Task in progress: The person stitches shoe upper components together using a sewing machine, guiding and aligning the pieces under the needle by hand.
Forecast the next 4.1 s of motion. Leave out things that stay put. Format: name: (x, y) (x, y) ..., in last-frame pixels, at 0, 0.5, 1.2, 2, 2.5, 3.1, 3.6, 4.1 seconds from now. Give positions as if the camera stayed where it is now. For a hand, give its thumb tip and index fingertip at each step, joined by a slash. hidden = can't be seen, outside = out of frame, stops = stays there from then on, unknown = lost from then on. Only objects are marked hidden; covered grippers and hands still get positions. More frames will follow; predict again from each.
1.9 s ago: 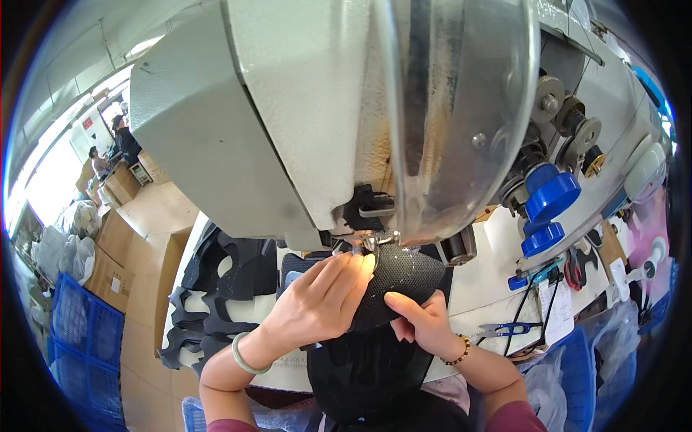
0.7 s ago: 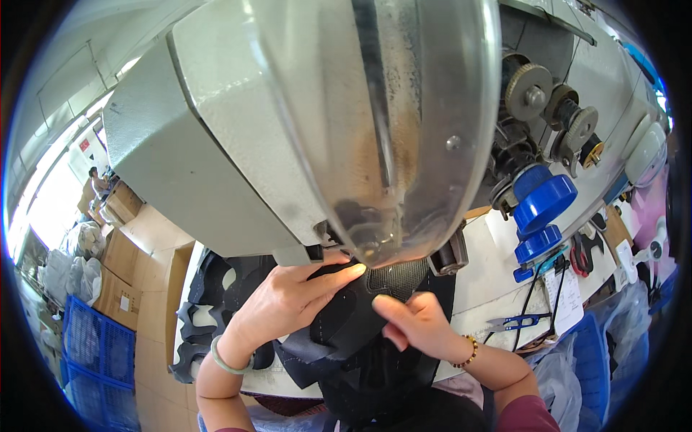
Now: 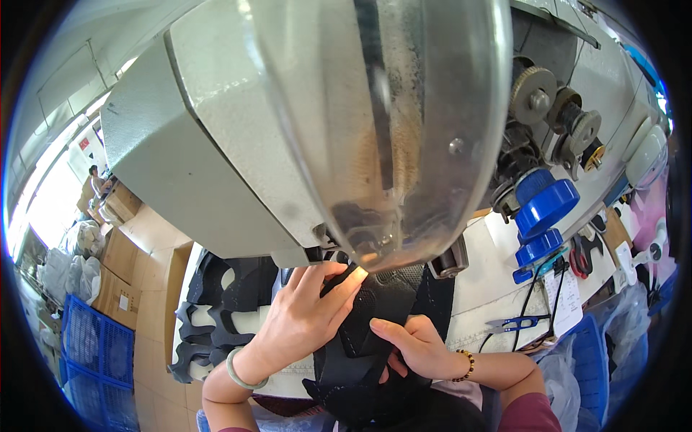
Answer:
black mesh shoe upper: (368, 313) (377, 306) (385, 294) (395, 293) (399, 286) (400, 286) (389, 288) (386, 286)
left hand: (347, 299)/(360, 274) (358, 294)/(363, 270) (351, 320)/(369, 291) (354, 326)/(373, 315) (359, 316)/(376, 310) (349, 299)/(369, 282) (356, 296)/(364, 282) (350, 290)/(356, 276)
right hand: (378, 320)/(373, 355) (386, 306)/(375, 325) (406, 273)/(393, 276) (436, 286)/(455, 299) (434, 280)/(441, 292) (428, 262)/(430, 259) (418, 277)/(424, 279) (417, 274)/(422, 295)

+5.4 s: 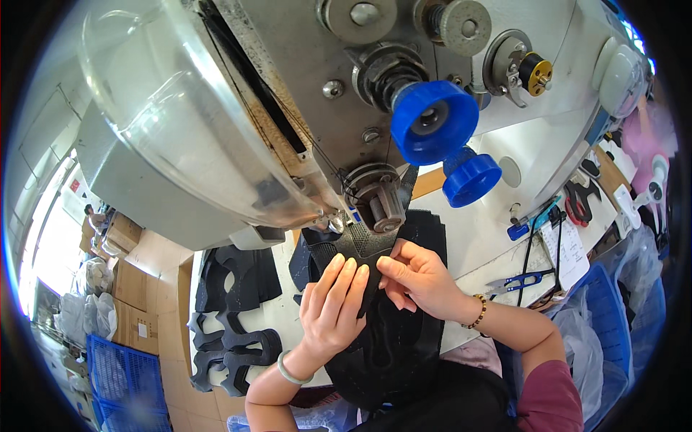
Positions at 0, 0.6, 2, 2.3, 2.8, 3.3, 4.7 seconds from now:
black mesh shoe upper: (355, 251) (353, 246) (370, 246) (365, 244) (408, 232) (451, 218) (441, 229)
left hand: (350, 292)/(362, 268) (347, 290)/(362, 271) (345, 263)/(348, 256) (347, 264)/(337, 255) (348, 263)/(347, 253) (350, 257)/(343, 251) (322, 244)/(315, 235)
right hand: (383, 264)/(379, 267) (391, 242)/(392, 259) (419, 190)/(405, 192) (408, 197)/(396, 206) (416, 223)/(406, 217) (417, 244)/(396, 240) (393, 254)/(374, 249)

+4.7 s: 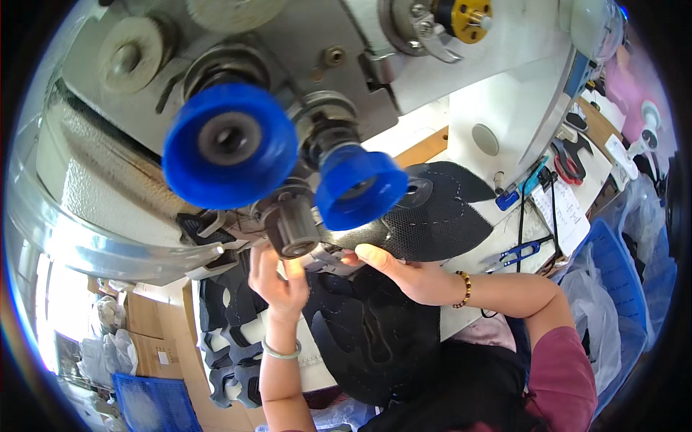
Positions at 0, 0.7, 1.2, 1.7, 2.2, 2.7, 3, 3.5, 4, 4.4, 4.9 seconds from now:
black mesh shoe upper: (416, 216) (211, 302) stops
black mesh shoe upper: (373, 335) (373, 335) (367, 329) (297, 333) (367, 307) (369, 297) (372, 300) (367, 301) (364, 296) (362, 298) (358, 284)
left hand: (293, 252)/(286, 245) (146, 230)/(157, 229) (262, 283)/(256, 298) (254, 330)/(250, 317) (327, 300)/(338, 270) (327, 287)/(338, 261) (328, 287)/(338, 262) (336, 298)/(344, 280) (343, 302)/(350, 293) (327, 288)/(336, 272) (321, 276)/(323, 254)
right hand: (365, 254)/(346, 250) (410, 177)/(403, 181) (364, 331)/(367, 296) (303, 308)/(312, 306) (375, 230)/(370, 230) (377, 218)/(377, 215) (380, 218)/(376, 213) (394, 250)/(361, 248) (373, 245)/(355, 236) (377, 223)/(351, 217) (375, 215)/(359, 197)

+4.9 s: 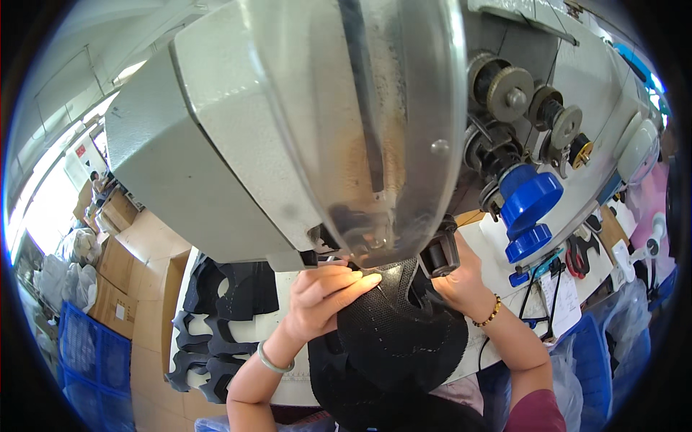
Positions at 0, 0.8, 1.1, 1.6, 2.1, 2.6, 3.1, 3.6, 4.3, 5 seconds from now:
black mesh shoe upper: (400, 313) (400, 302) (399, 298) (389, 277) (390, 277) (395, 268) (394, 272) (377, 284) (382, 291) (383, 289)
left hand: (360, 298)/(374, 279) (387, 313)/(369, 297) (384, 312)/(364, 296) (356, 301)/(360, 288) (339, 284)/(346, 271) (348, 279)/(345, 262) (344, 281)/(346, 266) (375, 344)/(362, 306) (362, 303)/(362, 276) (359, 303)/(374, 284)
right hand: (422, 258)/(418, 239) (422, 261)/(419, 245) (420, 255)/(415, 256) (423, 268)/(414, 284) (412, 286)/(400, 311) (420, 265)/(403, 277) (399, 309)/(405, 320) (406, 313)/(378, 292) (413, 282)/(389, 262) (433, 280)/(395, 270)

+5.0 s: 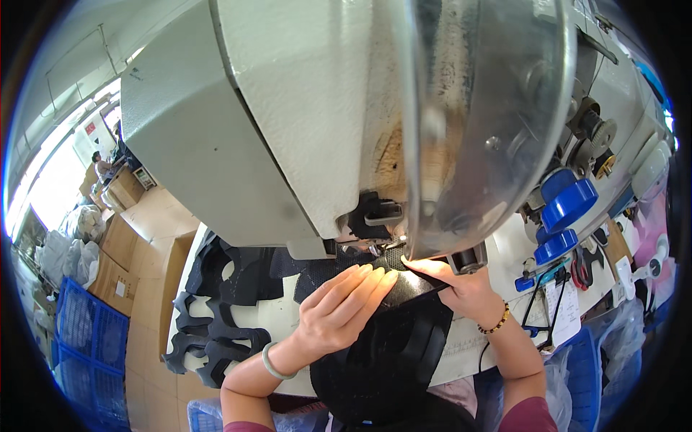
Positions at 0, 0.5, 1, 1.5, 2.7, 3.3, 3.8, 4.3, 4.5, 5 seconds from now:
black mesh shoe upper: (395, 283) (401, 284) (399, 286) (408, 297) (397, 314) (393, 312) (397, 304) (414, 289) (424, 295) (379, 350)
left hand: (370, 295)/(387, 277) (368, 288)/(380, 274) (384, 288)/(391, 270) (380, 283)/(387, 278) (365, 285)/(376, 286) (354, 278)/(372, 274) (350, 286)/(380, 272) (365, 284)/(383, 264) (381, 290)/(384, 271) (229, 274)/(229, 269)
right hand: (444, 277)/(408, 264) (441, 277)/(414, 260) (420, 302)/(410, 280) (428, 269)/(421, 252) (402, 307)/(400, 313) (401, 305)/(415, 318) (434, 270)/(420, 272) (465, 224)/(470, 196) (525, 253)/(519, 238) (418, 427)/(397, 405)

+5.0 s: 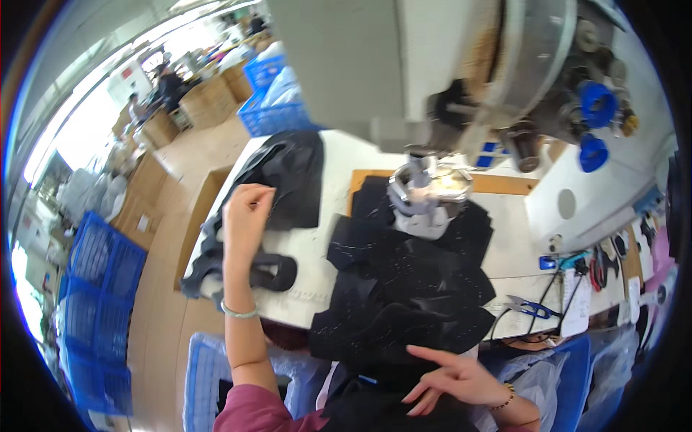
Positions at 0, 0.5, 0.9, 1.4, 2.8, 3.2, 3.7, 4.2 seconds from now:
black mesh shoe upper: (405, 292) (398, 292) (407, 274) (417, 264) (423, 239) (423, 241) (427, 230) (435, 226)
black cut-out overlay piece: (208, 254) (210, 255) (191, 281) (380, 281) (425, 250) (426, 251) (431, 241) (441, 239)
left hand: (271, 196)/(271, 192) (249, 239)/(244, 250) (169, 240)/(198, 240) (404, 270)/(385, 254) (381, 223)/(371, 206) (379, 224)/(371, 206) (390, 219)/(382, 197) (406, 224)/(400, 174)
right hand: (427, 381)/(410, 355) (423, 289)/(436, 241) (427, 258)/(427, 243) (437, 246)/(431, 239) (433, 277)/(446, 275) (430, 279)/(446, 276) (438, 273)/(454, 269) (445, 261)/(446, 240)

